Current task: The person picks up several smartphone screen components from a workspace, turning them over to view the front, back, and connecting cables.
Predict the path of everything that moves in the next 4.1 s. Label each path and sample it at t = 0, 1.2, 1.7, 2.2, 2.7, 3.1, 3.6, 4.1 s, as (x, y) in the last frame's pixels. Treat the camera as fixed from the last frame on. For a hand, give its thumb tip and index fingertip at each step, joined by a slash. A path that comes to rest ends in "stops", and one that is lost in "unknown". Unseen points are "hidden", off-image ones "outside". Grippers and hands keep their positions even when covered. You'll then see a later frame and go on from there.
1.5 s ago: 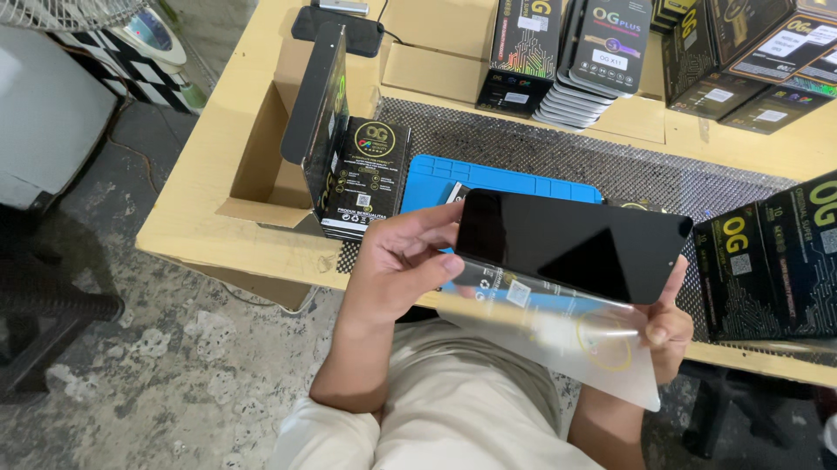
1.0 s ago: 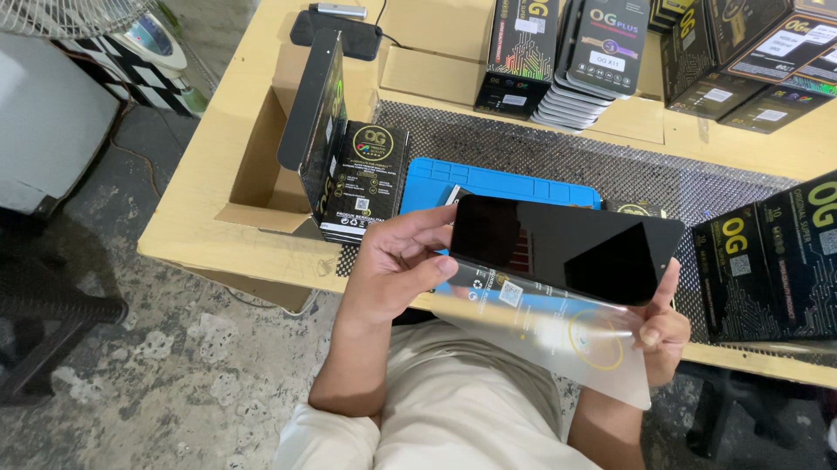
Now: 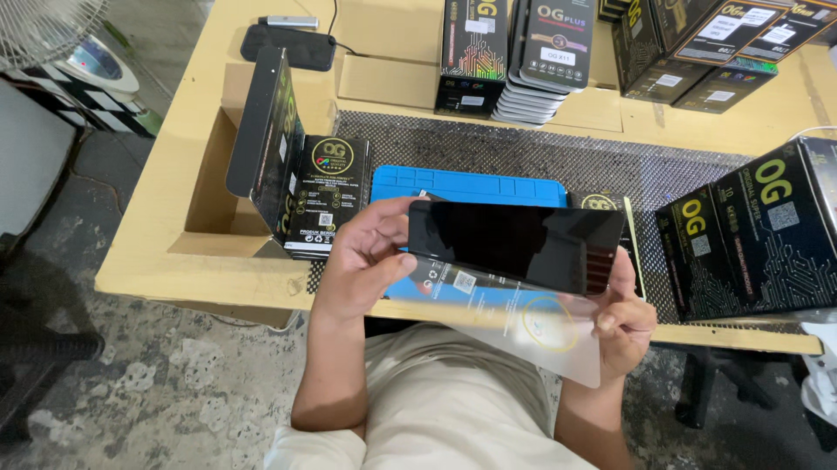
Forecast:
smartphone screen with orange flex cable: (515, 245) (510, 241) (501, 241) (500, 247) (503, 251) (504, 247) (499, 267) (495, 265)
clear protective film with OG logo: (504, 311) (505, 304) (501, 243) (502, 247) (504, 251) (507, 245) (502, 238) (500, 233)
left hand: (417, 264)/(422, 199) (421, 262)/(422, 190) (417, 252)/(428, 198) (411, 230)/(427, 205) (421, 227)/(435, 210) (426, 230)/(438, 216) (426, 234)/(440, 219) (420, 236)/(434, 215)
right hand: (598, 327)/(594, 330) (604, 317)/(597, 317) (617, 292)/(623, 278) (592, 287)/(606, 278) (602, 274)/(601, 268) (603, 235)/(600, 241) (608, 227)/(607, 226) (595, 218)/(595, 218)

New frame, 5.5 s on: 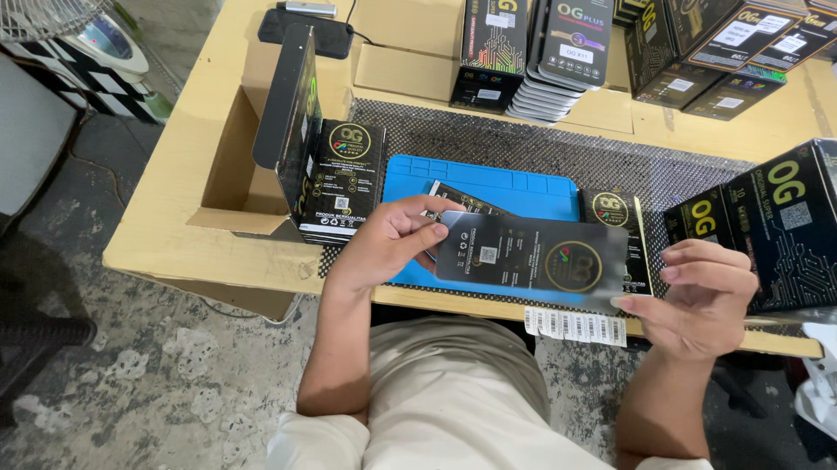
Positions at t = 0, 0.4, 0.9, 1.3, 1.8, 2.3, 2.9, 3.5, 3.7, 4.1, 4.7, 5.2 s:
smartphone screen with orange flex cable: (526, 252) (531, 253) (509, 204) (524, 214) (527, 217) (512, 204) (539, 183) (574, 217) (569, 218) (572, 219) (573, 224) (547, 223)
clear protective film with OG logo: (528, 258) (531, 257) (509, 204) (524, 214) (527, 217) (512, 204) (539, 183) (574, 217) (569, 218) (572, 219) (573, 224) (547, 223)
left hand: (446, 229)/(463, 212) (448, 229)/(464, 211) (439, 205)/(451, 182) (457, 213)/(472, 190) (452, 215)/(468, 193) (433, 207)/(447, 181) (450, 205)/(458, 175) (485, 228)/(498, 203) (482, 229)/(495, 202) (478, 228)/(493, 203) (507, 274)/(503, 235) (496, 280)/(502, 241)
right hand: (612, 296)/(637, 292) (614, 295)/(627, 300) (653, 294)/(655, 298) (514, 300)/(529, 221) (482, 306)/(486, 227) (634, 273)/(645, 218) (593, 275)/(569, 243) (588, 230)/(575, 278) (563, 235)/(566, 276) (543, 253)/(558, 270) (586, 232)/(590, 223) (603, 211)/(566, 217)

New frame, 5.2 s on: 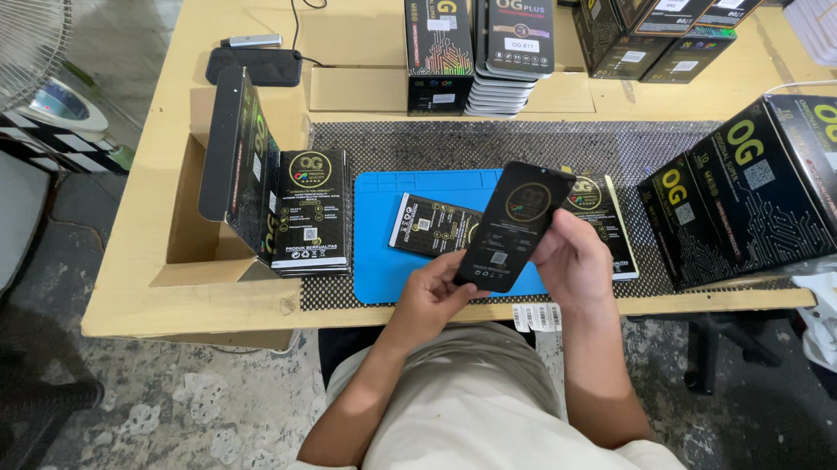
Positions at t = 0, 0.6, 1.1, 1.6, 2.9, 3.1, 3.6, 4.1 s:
smartphone screen with orange flex cable: (515, 226) (516, 226) (509, 220) (515, 225) (503, 208) (496, 202) (471, 162) (427, 172)
clear protective film with OG logo: (515, 226) (516, 226) (509, 220) (515, 225) (503, 208) (496, 202) hidden hidden
left hand: (475, 291)/(476, 251) (479, 290)/(478, 252) (475, 286)/(474, 246) (476, 286)/(477, 252) (482, 283)/(472, 240) (483, 276)/(463, 210) (444, 233)/(471, 192) (454, 303)/(449, 200)
right hand: (568, 206)/(532, 218) (558, 216)/(535, 203) (533, 225)/(526, 196) (552, 213)/(531, 206) (499, 263)/(490, 246) (490, 263)/(485, 244) (482, 291)/(532, 229) (492, 310)/(485, 302)

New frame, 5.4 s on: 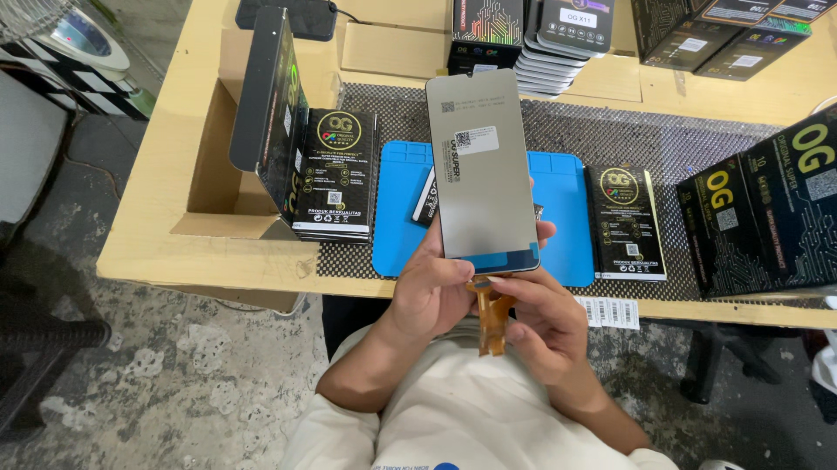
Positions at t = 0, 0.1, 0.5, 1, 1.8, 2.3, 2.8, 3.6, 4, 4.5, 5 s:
smartphone screen with orange flex cable: (483, 172) (483, 172) (475, 166) (477, 166) (473, 149) (450, 135) (448, 137) (450, 136) (451, 135) (485, 143) (518, 167)
left hand: (472, 266)/(513, 185) (475, 268)/(511, 186) (474, 265)/(499, 178) (475, 270)/(504, 182) (468, 242)/(490, 161) (454, 218)/(459, 143) (453, 222)/(455, 145) (455, 223)/(457, 145) (455, 223)/(458, 145) (476, 251)/(491, 182) (494, 248)/(505, 202)
right hand: (513, 325)/(494, 282) (515, 323)/(495, 283) (509, 345)/(489, 294) (512, 340)/(489, 301) (494, 306)/(478, 281) (471, 317)/(459, 307) (478, 302)/(474, 275) (476, 293)/(476, 272) (472, 292)/(473, 270) (497, 294)/(501, 253) (535, 241)/(530, 209)

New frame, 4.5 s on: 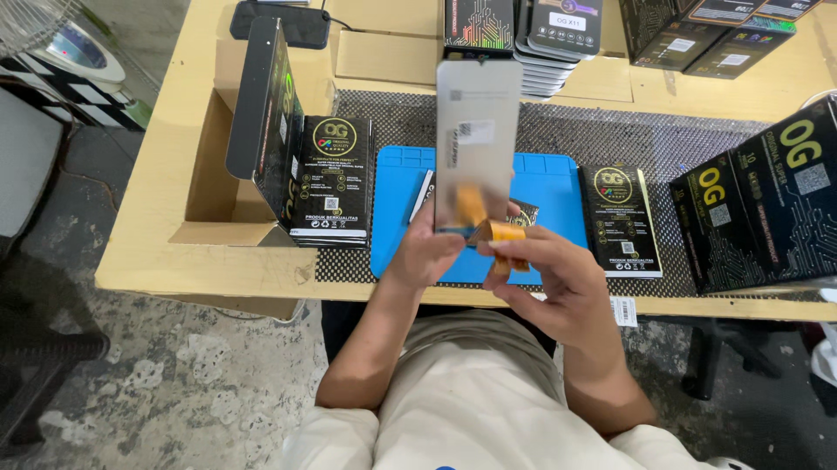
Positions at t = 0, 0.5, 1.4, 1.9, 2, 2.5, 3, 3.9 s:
smartphone screen with orange flex cable: (476, 144) (509, 167) (513, 173) (524, 182) (523, 182) (521, 179) (515, 181) (488, 165)
left hand: (471, 250)/(483, 182) (488, 247)/(498, 202) (494, 249)/(505, 203) (501, 259)/(517, 223) (504, 259)/(516, 225) (501, 256)/(515, 221) (500, 255)/(509, 217) (492, 235)/(494, 192)
right hand: (492, 292)/(495, 251) (528, 239)/(522, 207) (515, 217)/(521, 192) (531, 216)/(530, 191) (534, 222)/(536, 186) (543, 227)/(581, 169) (498, 258)/(511, 202) (509, 243)/(523, 200)

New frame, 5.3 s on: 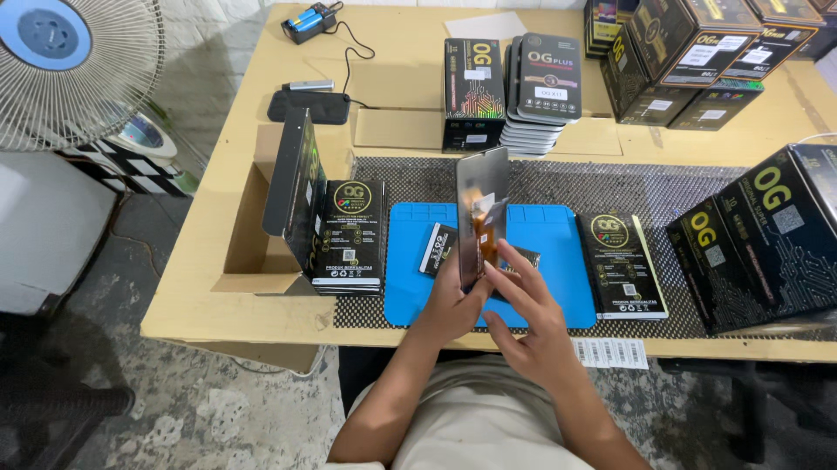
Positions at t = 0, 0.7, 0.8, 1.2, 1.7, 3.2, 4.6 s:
smartphone screen with orange flex cable: (483, 215) (488, 227) (499, 236) (504, 251) (496, 256) (481, 255) (470, 241)
small white barcode sticker: (640, 354) (640, 354) (640, 354) (640, 354) (675, 353) (482, 266) (473, 251)
left hand: (491, 274)/(501, 238) (504, 303)/(513, 256) (509, 311)/(511, 260) (520, 326)/(528, 280) (514, 336)/(523, 295) (506, 343)/(498, 291) (482, 314)/(478, 273)
right hand: (486, 309)/(487, 267) (578, 327)/(564, 309) (613, 340)/(602, 323) (672, 390)/(642, 363) (692, 372)/(673, 370) (500, 259)/(567, 202) (500, 345)/(507, 298)

